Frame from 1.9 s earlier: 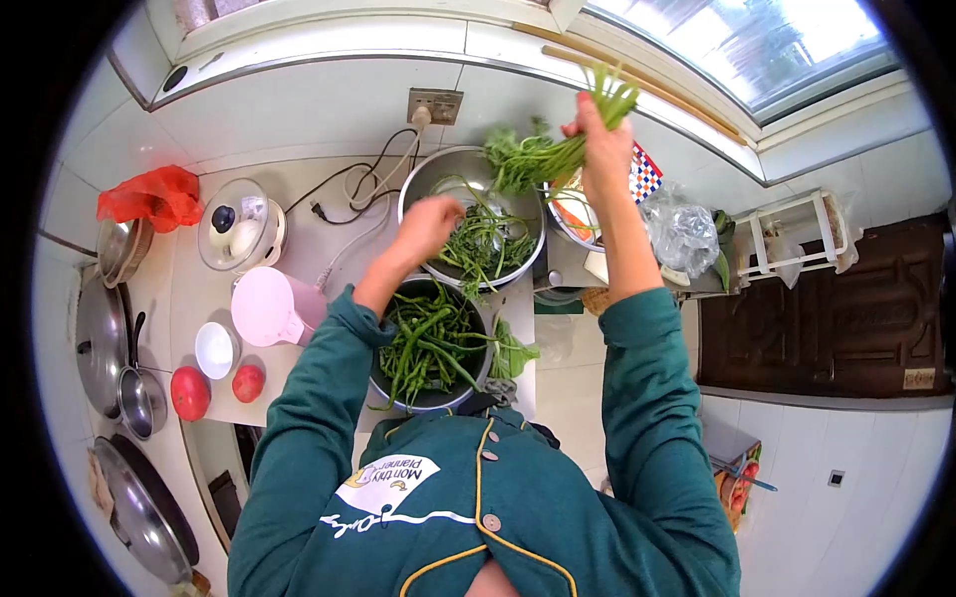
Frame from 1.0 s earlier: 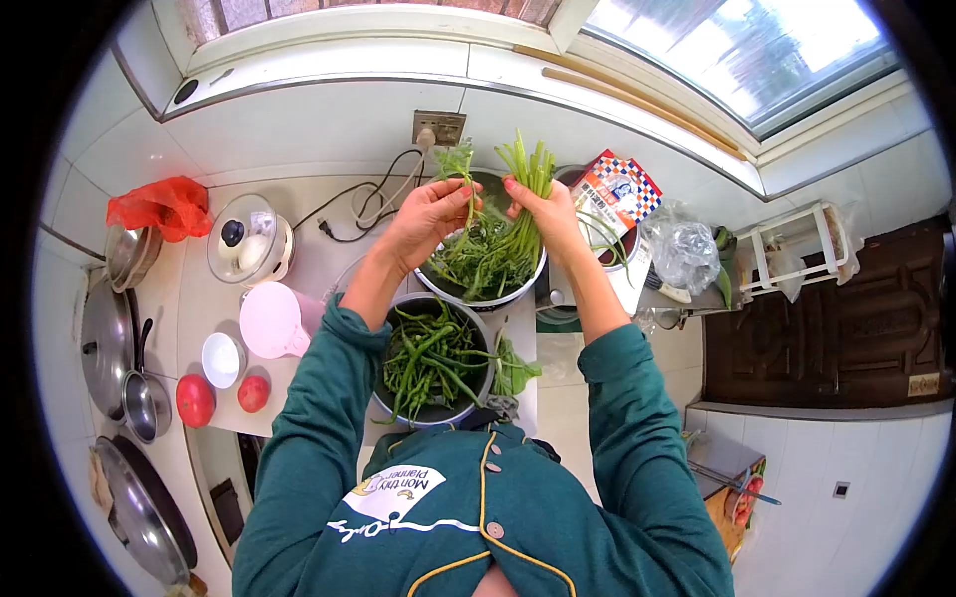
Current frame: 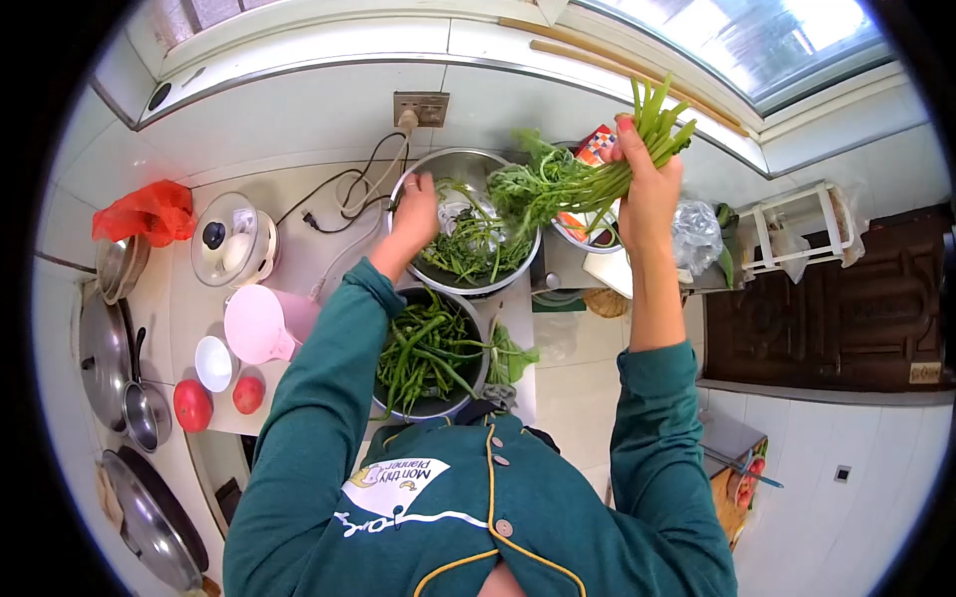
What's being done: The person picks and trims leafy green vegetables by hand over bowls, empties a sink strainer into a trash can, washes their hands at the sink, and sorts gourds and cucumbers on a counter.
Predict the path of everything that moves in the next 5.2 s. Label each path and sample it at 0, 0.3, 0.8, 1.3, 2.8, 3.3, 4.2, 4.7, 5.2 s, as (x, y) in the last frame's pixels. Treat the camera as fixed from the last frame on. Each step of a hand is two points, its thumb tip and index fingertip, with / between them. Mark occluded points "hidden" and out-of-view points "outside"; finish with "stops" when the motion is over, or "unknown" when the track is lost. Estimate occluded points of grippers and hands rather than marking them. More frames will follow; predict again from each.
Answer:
bunch of leafy greens: (589, 179) (601, 175) (623, 178) (632, 181) (531, 188) (503, 197) (559, 173) (603, 153) (569, 166)
left hand: (431, 206)/(430, 178) (420, 240)/(421, 236) (492, 232)/(494, 216) (486, 210)/(489, 196) (465, 177)/(467, 173) (475, 146)/(484, 155) (428, 182)/(420, 177) (449, 226)/(453, 222) (469, 173)/(465, 172)
right hand: (627, 121)/(621, 125) (636, 119)/(631, 119) (657, 129)/(650, 130) (660, 135)/(653, 138) (522, 147)/(517, 133) (489, 171)/(490, 154) (626, 112)/(616, 116) (697, 89)/(684, 91) (566, 116)/(566, 114)

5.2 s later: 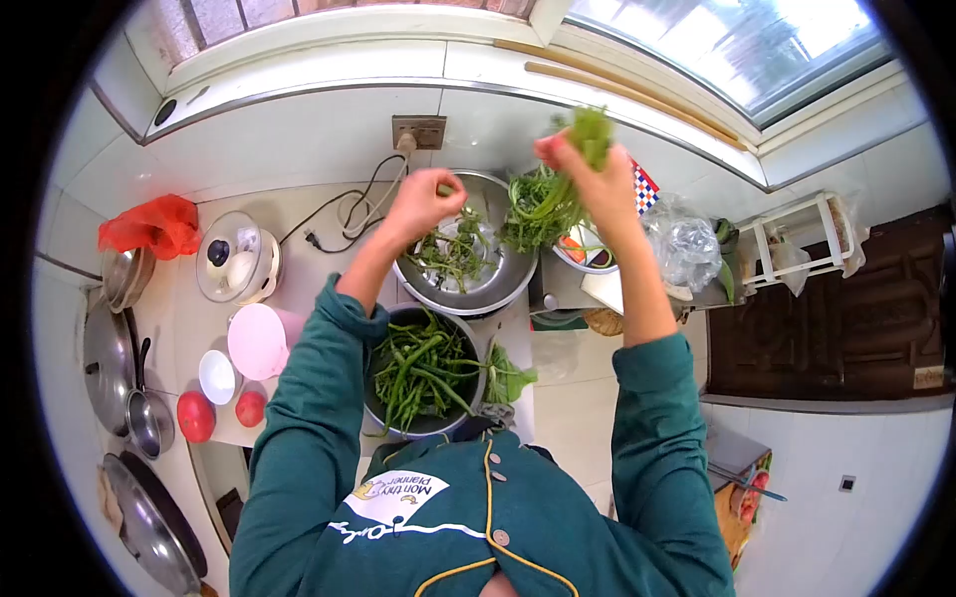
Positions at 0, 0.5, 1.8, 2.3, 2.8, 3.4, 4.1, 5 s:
bunch of leafy greens: (559, 191) (560, 195) (549, 168) (592, 196) (601, 200) (510, 212) (564, 187) (531, 239)
left hand: (464, 197)/(461, 196) (412, 222)/(407, 204) (360, 176)/(376, 200) (453, 228)/(444, 228) (474, 233)/(463, 227) (434, 135)/(452, 143) (456, 221)/(452, 244) (418, 179)/(426, 182)
right hand: (555, 141)/(556, 138) (565, 138)/(566, 129) (604, 82)/(606, 90) (612, 130)/(617, 140) (622, 154)/(623, 163) (490, 193)/(503, 183) (576, 143)/(582, 142) (542, 181)/(544, 184)

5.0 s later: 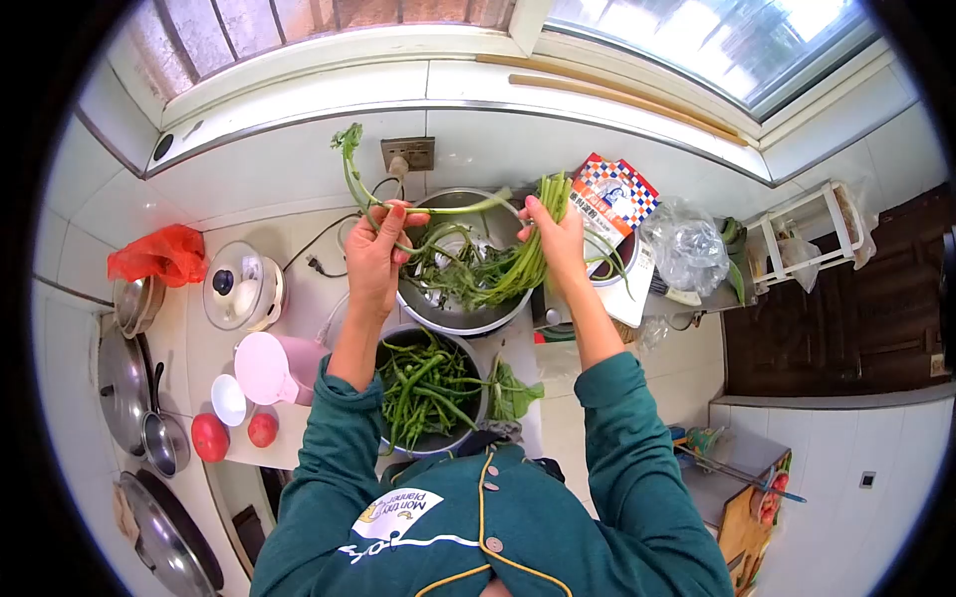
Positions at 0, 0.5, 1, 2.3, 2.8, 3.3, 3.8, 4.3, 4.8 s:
bunch of leafy greens: (523, 257) (558, 215) (568, 228) (509, 242) (525, 208) (509, 189) (467, 283) (477, 290) (477, 290)
thin green stalk: hidden hidden hidden (415, 185) (410, 234) (378, 201) (378, 294) (398, 310) (483, 387)
left hand: (401, 206)/(410, 209) (406, 245)/(413, 248) (469, 248)/(476, 240) (429, 208)/(425, 203) (401, 226)/(400, 236) (372, 209)/(387, 215) (388, 249)/(402, 248) (410, 265)/(424, 268) (484, 386)/(488, 391)
right hand: (530, 197)/(533, 199) (593, 166)/(599, 162) (587, 198)/(596, 196) (505, 189)/(514, 181) (539, 137)/(542, 143) (548, 124)/(544, 120) (503, 272)/(510, 266) (540, 290)/(567, 285) (502, 363)/(484, 362)

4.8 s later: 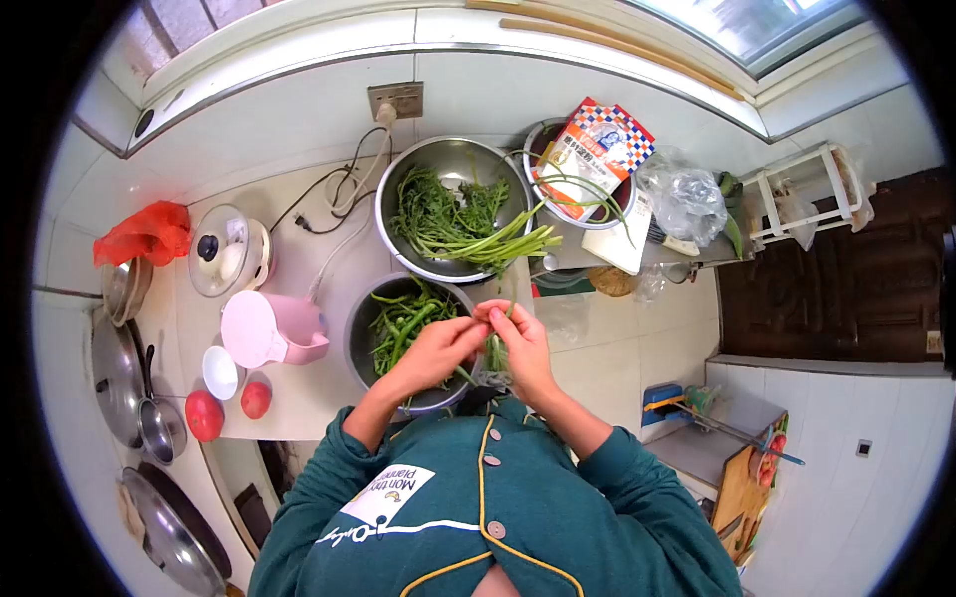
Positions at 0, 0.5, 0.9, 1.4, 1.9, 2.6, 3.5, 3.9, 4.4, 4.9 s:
thin green stalk: (481, 331) (662, 145) hidden hidden hidden hidden hidden hidden hidden hidden
left hand: (482, 330)/(487, 336) (439, 227)/(444, 221) (435, 212)/(445, 218) (436, 218)/(433, 208) (423, 273)/(401, 238) (379, 444)/(372, 425) outside outside outside outside
right hand: (501, 304)/(481, 305) (654, 155)/(642, 146) (553, 164)/(561, 149) (606, 191)/(614, 166) (568, 319)/(554, 311) (533, 410)/(521, 405) (467, 584)/(460, 578) outside outside outside

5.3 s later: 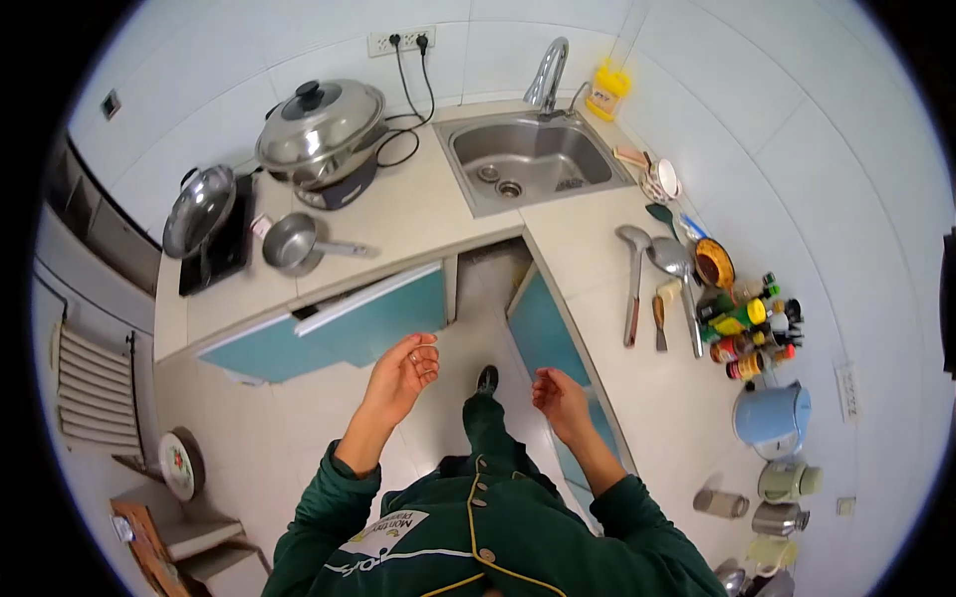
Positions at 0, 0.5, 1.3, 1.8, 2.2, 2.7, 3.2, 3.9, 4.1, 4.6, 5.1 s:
metal sink strainer: (509, 188) (509, 188) (509, 190) (506, 182) (498, 142) (184, 386) outside hidden hidden hidden hidden
left hand: (414, 336)/(430, 341) (450, 183)/(456, 187) (450, 163)/(453, 166) (451, 169)/(456, 173) (376, 258)/(385, 255) (293, 545)/(291, 538) outside unknown
right hand: (554, 368)/(540, 371) (534, 194)/(531, 194) (506, 203)/(504, 199) (514, 184)/(514, 183) (503, 144)/(507, 147) (189, 393)/(186, 379) outside unknown

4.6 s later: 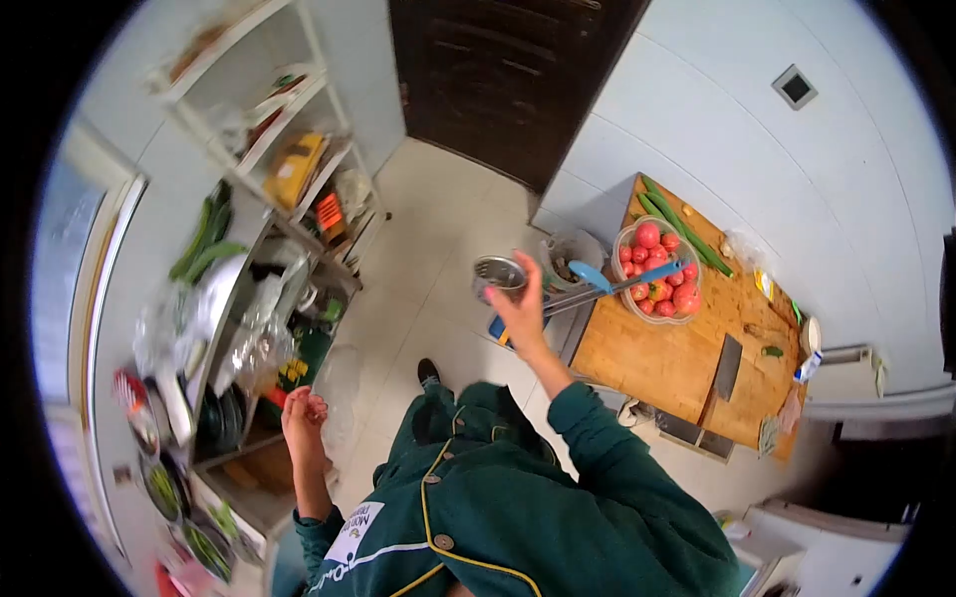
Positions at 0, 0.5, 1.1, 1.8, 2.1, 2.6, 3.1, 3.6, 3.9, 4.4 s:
metal sink strainer: (499, 279) (538, 164) (576, 239) (569, 170) (586, 157) (583, 576) outside outside outside outside
left hand: (299, 392)/(305, 388) (388, 205)/(393, 207) (438, 240)/(439, 245) (470, 188)/(471, 197) (479, 168)/(486, 175) (574, 474)/(575, 473) (660, 568)/(663, 562) outside unknown
right hand: (486, 290)/(517, 253) (526, 173)/(554, 174) (564, 253)/(582, 255) (543, 189)/(565, 206) (535, 187)/(587, 202) (549, 542)/(568, 564) outside outside outside outside

